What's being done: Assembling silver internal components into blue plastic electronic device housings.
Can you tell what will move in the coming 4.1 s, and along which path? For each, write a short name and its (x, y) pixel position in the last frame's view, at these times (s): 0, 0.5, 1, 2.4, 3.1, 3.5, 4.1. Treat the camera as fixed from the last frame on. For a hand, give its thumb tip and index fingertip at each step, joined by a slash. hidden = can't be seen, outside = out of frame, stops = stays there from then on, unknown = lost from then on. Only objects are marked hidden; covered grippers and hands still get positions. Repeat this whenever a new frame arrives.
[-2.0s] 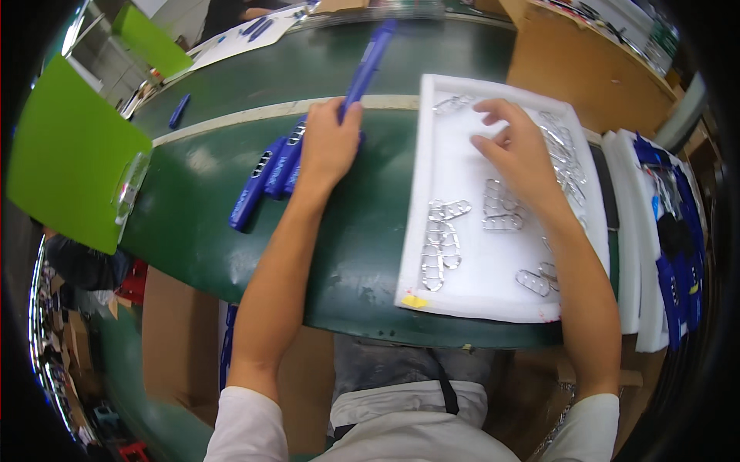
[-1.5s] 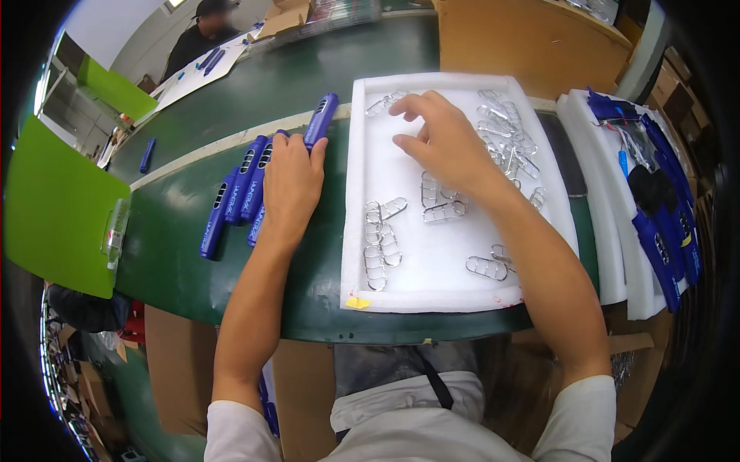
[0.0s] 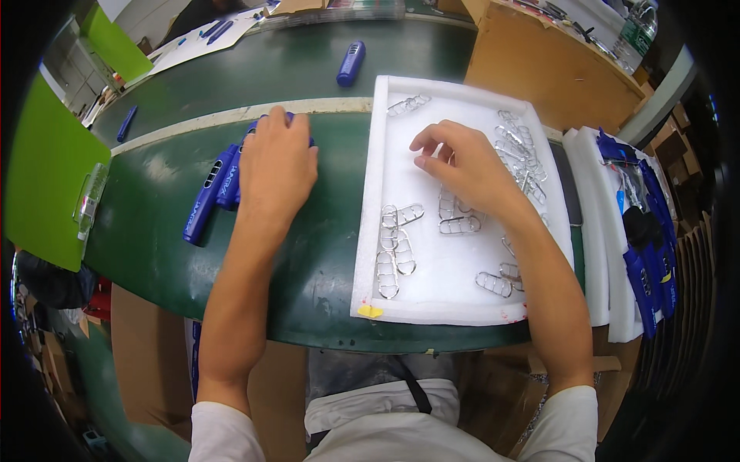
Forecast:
blue plastic housing: hidden (320, 152) (323, 157) (351, 188) (338, 225) stops
left hand: (312, 150)/(306, 129) (316, 167)/(308, 140) (323, 173)/(304, 151) (357, 159)/(348, 114) (289, 419)/(317, 404) (243, 384)/(235, 380) (229, 374)/(236, 378)
right hand: (421, 162)/(420, 154) (440, 152)/(445, 149) (434, 185)/(443, 180) (440, 167)/(446, 168) (456, 148)/(465, 151) (462, 136)/(472, 139) (458, 159)/(459, 157)

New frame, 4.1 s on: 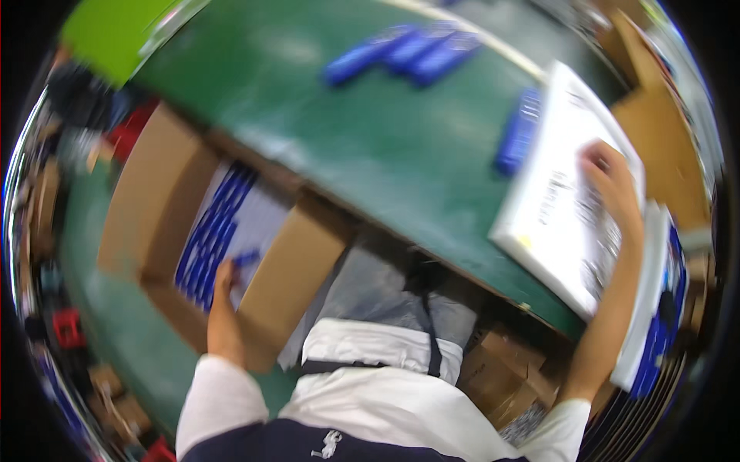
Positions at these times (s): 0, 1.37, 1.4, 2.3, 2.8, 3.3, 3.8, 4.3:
blue plastic housing: (242, 261) (548, 108) (549, 107) (561, 112) (572, 114) (572, 127) (572, 127) (579, 134)
silver oval grille insert: hidden (598, 139) (598, 139) (601, 127) (589, 122) (584, 130) (587, 131) (586, 143)
left hand: (228, 252)/(232, 260) (551, 117)/(568, 85) (551, 116)/(570, 85) (552, 119)/(567, 104) (560, 127)/(574, 110) (564, 141)/(580, 122) (558, 140)/(575, 125) (568, 129)/(559, 125)
right hand: (585, 161)/(586, 160) (589, 148)/(581, 117) (589, 148)/(581, 117) (605, 134)/(601, 124) (598, 129)/(599, 128) (593, 132)/(600, 138) (591, 133)/(604, 147) (581, 135)/(607, 122)

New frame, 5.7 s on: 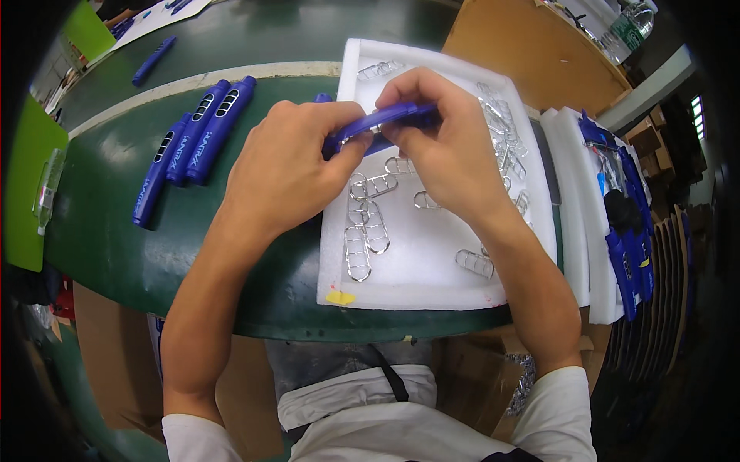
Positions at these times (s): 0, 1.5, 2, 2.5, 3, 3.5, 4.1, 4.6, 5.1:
blue plastic housing: (376, 122) (366, 94) (316, 59) (292, 115) (289, 129) stops
silver oval grille insert: (377, 129) (387, 91) (328, 38) (291, 98) stops
left hand: (361, 139)/(354, 141) (317, 120)/(332, 76) (311, 93)/(291, 81) (284, 141)/(255, 135) (247, 90)/(233, 112) (125, 336)/(131, 327) (214, 366)/(200, 361) (209, 347)/(199, 351) (196, 337)/(203, 344)
right hand: (390, 127)/(384, 107) (399, 111)/(405, 65) (411, 96)/(430, 39) (407, 108)/(407, 82) (410, 166)/(406, 155) (433, 119)/(429, 116) (434, 110)/(439, 116) (440, 129)/(439, 128) (429, 127)/(429, 125)

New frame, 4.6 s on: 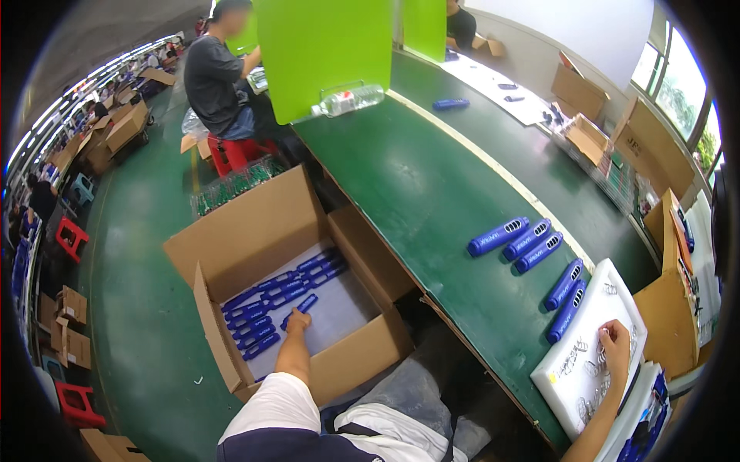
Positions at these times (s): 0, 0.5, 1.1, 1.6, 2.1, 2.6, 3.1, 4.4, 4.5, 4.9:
blue plastic housing: (299, 312) (325, 312) (332, 330) (341, 358) (393, 389) (421, 362) (486, 398) (561, 345) (567, 369) (541, 414)
left hand: (304, 315)/(289, 307) (322, 305)/(316, 313) (332, 319)/(331, 327) (348, 353)/(348, 353) (394, 399)/(383, 396) (430, 379)/(423, 366) (486, 420)/(466, 411) (568, 381)/(562, 373) (568, 391)/(562, 381) (536, 431)/(528, 418)
right hand: (602, 332)/(602, 331) (598, 327)/(598, 326) (596, 317)/(597, 317) (599, 311)/(600, 313) (588, 336)/(590, 338) (578, 333)/(580, 333) (576, 338)/(578, 340) (596, 442)/(595, 437) (591, 425)/(588, 419) (554, 447)/(553, 440)

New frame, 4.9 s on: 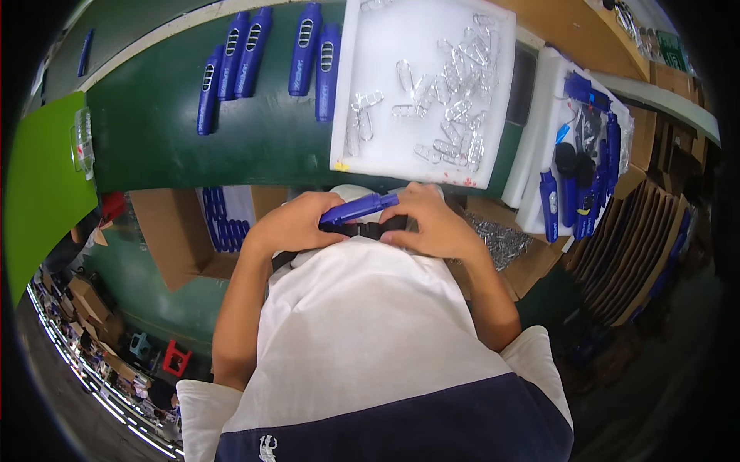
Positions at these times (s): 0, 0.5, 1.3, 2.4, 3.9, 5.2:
blue plastic housing: (353, 210) (326, 218) (281, 241) (317, 231) (301, 222) (303, 229)
left hand: (345, 239)/(342, 221) (323, 256)/(324, 234) (292, 263)/(290, 250) (327, 263)/(316, 247) (314, 242)/(310, 245) (322, 246)/(313, 249)
right hand: (388, 235)/(388, 225) (374, 249)/(364, 232) (370, 243)/(356, 232) (340, 252)/(333, 240) (327, 259)/(322, 240) (341, 253)/(350, 236)

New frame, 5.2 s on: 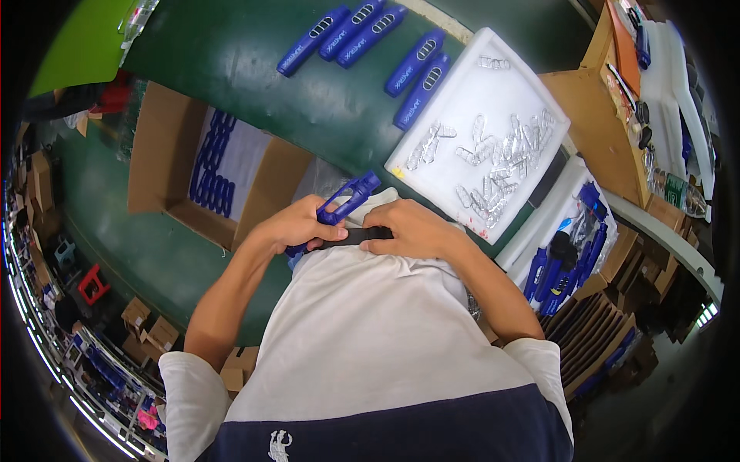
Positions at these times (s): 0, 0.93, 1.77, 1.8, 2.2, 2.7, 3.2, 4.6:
blue plastic housing: (335, 209) (322, 205) (376, 207) (377, 207) (354, 208) (363, 208) (421, 222) (417, 17)
left hand: (347, 233)/(336, 232) (334, 225)/(333, 220) (378, 241)/(383, 215) (377, 240)/(380, 215) (357, 232)/(356, 212) (360, 231)/(360, 212) (405, 245)/(404, 219) (415, 40)/(407, 27)
right hand: (366, 246)/(377, 235) (372, 220)/(381, 224) (386, 236)/(382, 212) (385, 236)/(382, 212) (367, 228)/(370, 216) (434, 238)/(428, 221) (439, 234)/(440, 230) (438, 256)/(437, 254)

